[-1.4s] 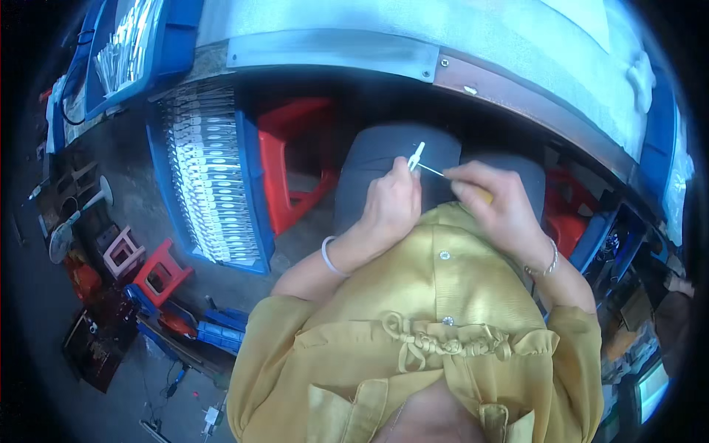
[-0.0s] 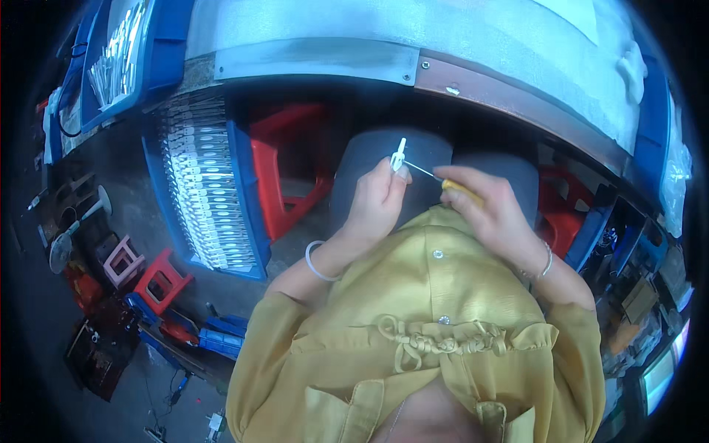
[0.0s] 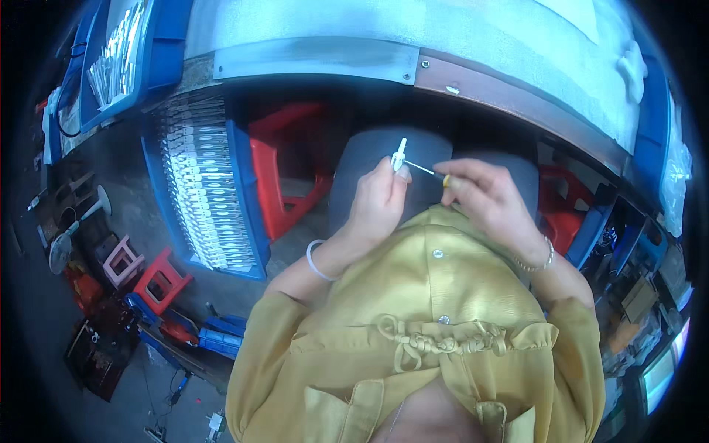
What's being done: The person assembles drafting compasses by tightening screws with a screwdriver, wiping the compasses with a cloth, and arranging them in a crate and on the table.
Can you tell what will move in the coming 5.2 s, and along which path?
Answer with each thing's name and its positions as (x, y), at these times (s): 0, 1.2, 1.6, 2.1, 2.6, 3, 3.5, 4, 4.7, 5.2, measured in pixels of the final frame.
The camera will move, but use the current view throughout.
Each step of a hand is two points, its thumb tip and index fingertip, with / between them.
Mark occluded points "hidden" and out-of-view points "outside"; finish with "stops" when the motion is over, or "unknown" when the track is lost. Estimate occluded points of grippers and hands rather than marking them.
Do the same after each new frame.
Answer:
metal drafting compass: (397, 163) (383, 158) (421, 184) (404, 195) (388, 213) (377, 247) (377, 237) (382, 206) (376, 208) (380, 220)
yellow-handled screwdriver: (445, 181) (484, 230) (452, 270) stops
white foam wiping cloth: (631, 72) (631, 72) (619, 54) (432, 151) (428, 167) (376, 223) (380, 208) (400, 180) (412, 174) (426, 161)
left hand: (404, 168)/(404, 178) (389, 165)/(403, 174) (417, 188)/(438, 195) (406, 208)/(402, 192) (391, 224)/(389, 216) (383, 223)/(402, 235) (379, 224)/(403, 227) (376, 227)/(375, 207) (371, 223)/(366, 204) (377, 225)/(397, 226)
right hand: (452, 197)/(440, 173) (491, 197)/(485, 173) (610, 48)/(621, 40) (443, 174)/(428, 143) (422, 187)/(415, 167) (405, 214)/(395, 196) (399, 209)/(390, 195) (395, 187)/(391, 164) (398, 182)/(393, 167) (411, 172)/(406, 150)

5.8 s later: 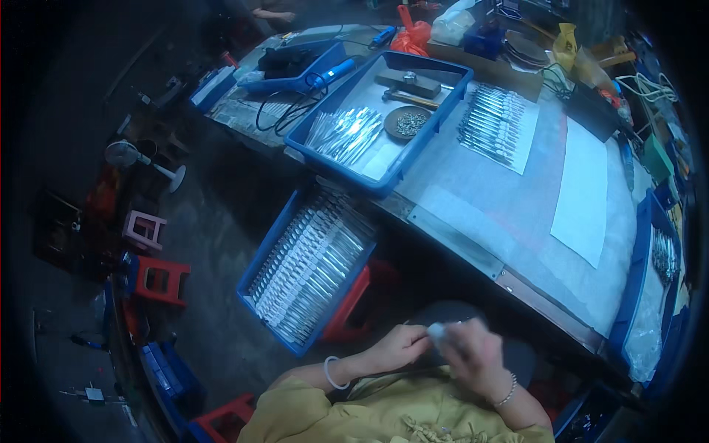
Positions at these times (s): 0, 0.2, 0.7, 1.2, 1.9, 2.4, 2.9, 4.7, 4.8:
metal drafting compass: (441, 339) (444, 336) (441, 339) (441, 343) (427, 325) (364, 329) (306, 230) hidden hidden
white foam wiping cloth: (439, 334) (486, 316) (486, 319) (502, 312) hidden hidden hidden (622, 251) (622, 251)
left hand: (434, 342)/(436, 341) (436, 335)/(440, 346) (433, 343)/(438, 337) (437, 348)/(449, 355) (424, 336)/(432, 312) (375, 336)/(378, 287) (340, 304)/(319, 287) (428, 323)/(429, 300) (426, 329)/(430, 304)
right hand: (455, 333)/(458, 317) (483, 316)/(488, 300) (482, 317)/(488, 299) (506, 318)/(510, 301) (486, 313)/(472, 298) (380, 330)/(368, 324) (309, 234)/(308, 230) (477, 355)/(478, 348) (477, 354)/(478, 348)

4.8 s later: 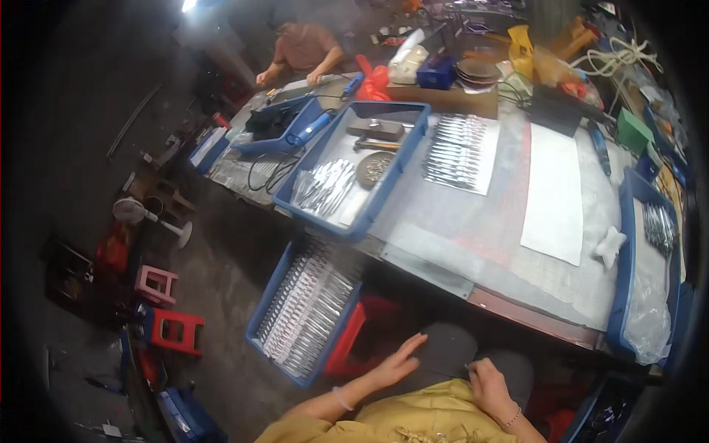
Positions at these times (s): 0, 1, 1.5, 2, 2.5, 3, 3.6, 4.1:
metal drafting compass: hidden hidden hidden (453, 222) (437, 370) (441, 370) (415, 353) (434, 353)
yellow-handled screwdriver: (471, 371) (473, 356) (473, 356) (472, 359) (479, 347) (471, 347) (451, 378) (493, 361)
left hand: (418, 356)/(421, 333) (446, 149)/(451, 141) (446, 144)/(449, 142) (445, 229)/(450, 215) (433, 377)/(441, 374) (440, 377)/(441, 386) (416, 358)/(422, 366) (433, 355)/(441, 362)
right hand: (472, 375)/(472, 369) (466, 358)/(464, 353) (465, 359)/(464, 353) (469, 364)/(468, 354) (465, 342)/(463, 340) (459, 347)/(456, 344) (445, 360)/(436, 357) (495, 343)/(488, 341)

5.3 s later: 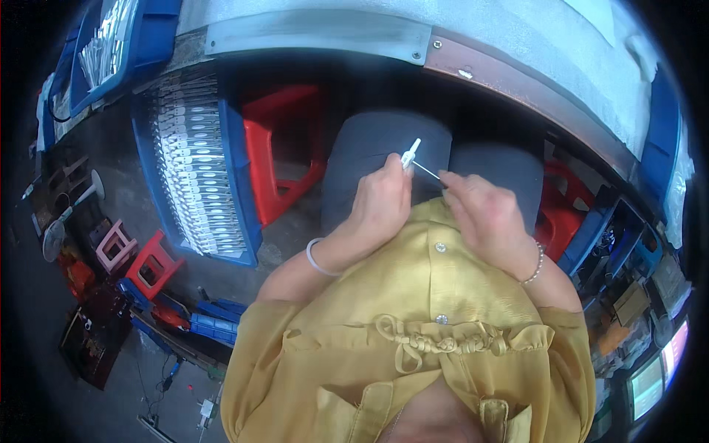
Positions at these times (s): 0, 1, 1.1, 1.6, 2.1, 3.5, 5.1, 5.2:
yellow-handled screwdriver: (444, 184) (452, 179) (453, 182) (456, 179) (454, 179) (437, 171) (455, 179) (456, 177)
right hand: (451, 196)/(444, 172) (461, 201)/(454, 179) (468, 208)/(458, 183) (467, 189)/(454, 169) (447, 185)/(438, 159) (455, 198)/(445, 173) (464, 197)/(452, 173) (458, 192)/(447, 167)

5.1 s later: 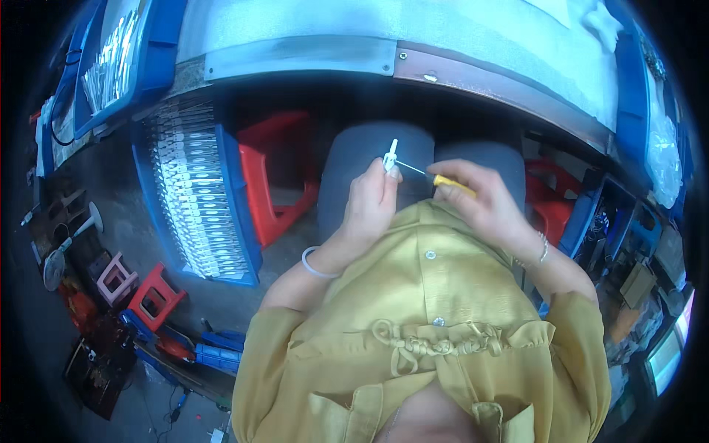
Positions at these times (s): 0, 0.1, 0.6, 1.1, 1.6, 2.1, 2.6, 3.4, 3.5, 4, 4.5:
metal drafting compass: (389, 163) (389, 166) (392, 165) (392, 162) (373, 174) (401, 177) (404, 192) (399, 196) (392, 184) (392, 185) (389, 198)
left hand: (393, 169)/(394, 177) (393, 173)/(391, 178) (394, 174)/(391, 180) (394, 167)/(387, 172) (383, 186)/(389, 169) (396, 184)/(397, 169) (394, 205)/(397, 186) (387, 208)/(392, 192) (385, 194)/(386, 176) (383, 199)/(385, 180) (377, 212)/(380, 193)
right hand: (448, 197)/(434, 176) (442, 193)/(430, 172) (442, 202)/(425, 171) (427, 183)/(421, 176) (383, 206)/(387, 207) (388, 204)/(397, 217) (389, 225)/(399, 237) (385, 228)/(395, 242) (379, 222)/(390, 235) (377, 220)/(380, 235) (375, 235)/(381, 251)

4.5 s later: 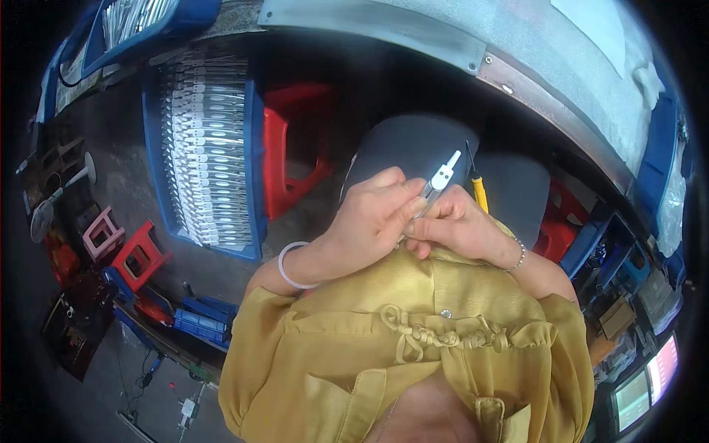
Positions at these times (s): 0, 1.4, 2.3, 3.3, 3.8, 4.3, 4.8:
metal drafting compass: (430, 193) (412, 172) (426, 171) (419, 188) (411, 197) (434, 198) (412, 174)
white foam wiping cloth: (647, 82) (647, 82) (448, 168) (468, 151) (483, 151) (484, 147) (638, 90)
left hand: (416, 204)/(423, 186) (413, 174)/(418, 172) (426, 182)/(430, 157) (406, 201)/(413, 179) (410, 194)/(426, 207) (414, 206)/(429, 184) (417, 178)/(435, 185)
right hand: (409, 227)/(410, 245) (590, 180)/(582, 166) (469, 185)/(460, 145) (464, 174)/(465, 125) (475, 154)/(478, 111) (486, 158)/(487, 110) (589, 159)/(598, 131)

